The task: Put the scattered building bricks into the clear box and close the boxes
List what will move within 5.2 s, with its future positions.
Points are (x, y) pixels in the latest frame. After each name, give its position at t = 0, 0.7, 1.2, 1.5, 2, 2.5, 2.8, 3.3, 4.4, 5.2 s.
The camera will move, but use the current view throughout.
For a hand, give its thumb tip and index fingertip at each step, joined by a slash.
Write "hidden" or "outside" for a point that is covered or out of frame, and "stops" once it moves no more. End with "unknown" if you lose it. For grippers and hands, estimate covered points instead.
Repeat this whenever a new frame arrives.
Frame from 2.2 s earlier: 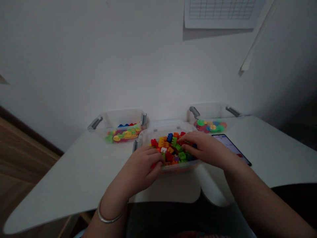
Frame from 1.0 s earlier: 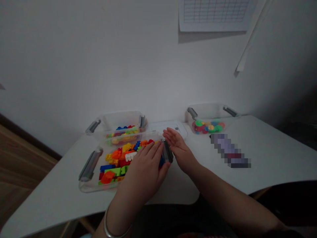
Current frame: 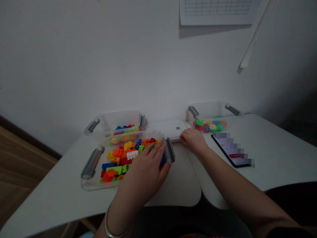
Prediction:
clear box of small building bricks: (128, 161) (137, 156) (146, 157) (149, 157) (170, 160) (170, 169) stops
white lid with gray handle: (167, 129) (176, 115) (166, 128) (168, 129) (173, 132) (169, 145) (169, 144) (171, 121) (172, 144) (172, 144)
left hand: (169, 162)/(166, 145) (179, 161)/(175, 143) (122, 151)/(118, 133) (122, 150)/(124, 144) (140, 151)/(128, 135) (137, 150)/(136, 145) (133, 144)/(129, 135) (129, 137)/(119, 120) (139, 145)/(140, 137) (139, 146)/(140, 135)
right hand: (183, 138)/(182, 139) (193, 124)/(197, 125) (192, 140)/(194, 143) (194, 141)/(198, 145) (201, 144)/(206, 147) (205, 153)/(213, 151) (207, 139)/(209, 125) (204, 135)/(210, 149) (202, 147)/(211, 154) (201, 142)/(196, 130)

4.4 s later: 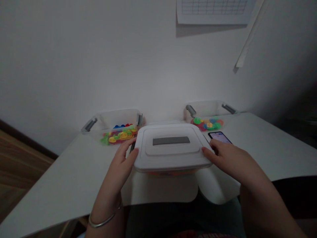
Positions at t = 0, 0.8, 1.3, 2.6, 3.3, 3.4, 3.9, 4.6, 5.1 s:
clear box of small building bricks: (172, 171) (172, 171) (172, 171) (173, 171) (167, 168) (158, 166) (138, 165) stops
white lid with gray handle: (171, 144) (171, 144) (171, 144) (171, 145) (165, 144) (156, 144) (140, 147) stops
left hand: (138, 147)/(138, 138) (138, 147)/(138, 135) (139, 145)/(135, 136) (149, 144)/(143, 130) (162, 150)/(158, 137) (166, 150)/(162, 137) (165, 151)/(163, 137) (161, 155)/(163, 141) (162, 154)/(163, 139)
right hand: (201, 148)/(209, 154) (200, 142)/(195, 130) (201, 138)/(200, 127) (195, 141)/(190, 127) (200, 135)/(192, 126) (193, 136)/(185, 126) (182, 134)/(178, 131) (188, 136)/(185, 135) (187, 128)/(188, 129)

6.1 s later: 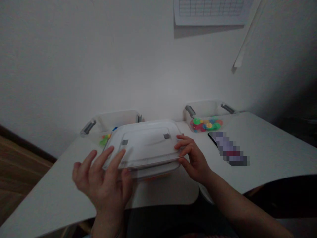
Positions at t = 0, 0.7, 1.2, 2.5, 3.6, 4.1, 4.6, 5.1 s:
clear box of small building bricks: (146, 173) (162, 165) (166, 149) (166, 145) (163, 133) stops
clear box of red, blue and green toys: (109, 126) (109, 126) (109, 126) (109, 135) (110, 137) (107, 143) (110, 160) (142, 164)
white lid with gray handle: (147, 170) (162, 161) (167, 144) (165, 142) (161, 128) stops
white lid with gray handle: (146, 141) (159, 138) (166, 127) (169, 124) (166, 115) stops
white lid with gray handle: (147, 147) (161, 143) (167, 131) (170, 128) (165, 120) hidden hidden hidden
left hand: (125, 166)/(125, 151) (138, 155)/(145, 149) (147, 138)/(152, 135) (135, 130)/(134, 128) (129, 134)/(128, 137) (128, 139)/(125, 142) (139, 162)/(134, 168) (173, 184)/(176, 174)
right hand: (178, 159)/(181, 159) (178, 159)/(180, 146) (182, 143)/(180, 132) (177, 141)/(174, 133) (170, 129)/(168, 120) (171, 129)/(168, 119) (172, 125)/(170, 120) (176, 125)/(170, 119)

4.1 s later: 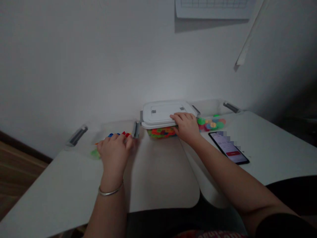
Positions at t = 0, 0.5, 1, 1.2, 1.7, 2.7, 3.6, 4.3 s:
clear box of red, blue and green toys: (105, 139) (108, 159) (144, 165) (158, 163) (163, 169) (165, 164) (175, 177) (175, 177)
white lid with gray handle: (168, 111) (168, 112) (168, 112) (168, 112) (168, 112) (164, 110) (165, 110) (160, 131)
left hand: (128, 136)/(124, 140) (141, 161)/(135, 168) (180, 184)/(182, 173) (194, 184)/(199, 168) (174, 179)/(181, 167) (138, 166)/(143, 157) (138, 166)/(143, 157) (143, 166)/(98, 148)
right hand: (174, 127)/(170, 116) (175, 122)/(172, 116) (178, 122)/(172, 116) (179, 122)/(173, 116) (179, 120)/(172, 118) (175, 114)/(172, 115) (178, 116)/(174, 112) (188, 146)/(181, 145)

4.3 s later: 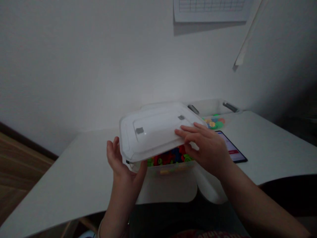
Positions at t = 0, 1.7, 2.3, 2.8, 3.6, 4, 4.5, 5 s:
clear box of red, blue and green toys: (167, 162) (167, 162) (167, 162) (174, 166) (175, 167) (175, 168) stops
white lid with gray handle: (161, 128) (172, 131) (171, 139) (171, 143) (172, 145) (172, 145) (173, 148) (173, 149)
left hand: (146, 159)/(109, 141) (142, 154)/(132, 136) (139, 155)/(138, 142) (138, 154)/(138, 146) (140, 145)/(134, 137) (141, 149)/(135, 135) (141, 150)/(137, 134) (146, 151)/(143, 132)
right hand: (185, 141)/(178, 140) (205, 136)/(208, 118) (204, 140)/(199, 129) (204, 140)/(199, 133) (200, 136)/(198, 125) (201, 138)/(198, 126) (202, 141)/(197, 125) (202, 143)/(197, 127)

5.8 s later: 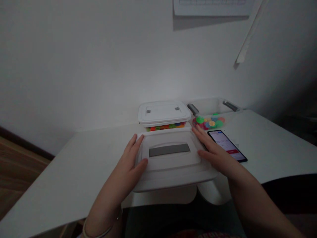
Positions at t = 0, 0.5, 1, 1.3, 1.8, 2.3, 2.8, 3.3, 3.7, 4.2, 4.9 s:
clear box of red, blue and green toys: (173, 184) (172, 185) (172, 185) (162, 184) (109, 185) (93, 173) (105, 143) stops
clear box of round colorful toys: (211, 114) (211, 114) (211, 114) (211, 114) (211, 114) (211, 114) (211, 114) (211, 114) (211, 114) (209, 117) (229, 125)
white lid with gray handle: (170, 153) (170, 154) (169, 153) (159, 153) (113, 155) (96, 147) (106, 126) stops
left hand: (144, 158)/(142, 137) (132, 150)/(138, 142) (135, 153)/(134, 138) (154, 167)/(159, 154) (155, 160)/(151, 146) (134, 146)/(131, 137) (135, 132)/(131, 124) (141, 133)/(132, 122) (138, 137)/(129, 121) (143, 139)/(143, 125) (144, 139)/(142, 125)
right hand: (197, 151)/(191, 129) (205, 136)/(195, 128) (210, 139)/(201, 135) (205, 148)/(193, 142) (159, 176)/(154, 158) (170, 163)/(163, 152) (172, 163)/(166, 153) (174, 161)/(168, 150) (201, 129)/(206, 116) (203, 123)/(204, 119) (214, 137)/(220, 133)

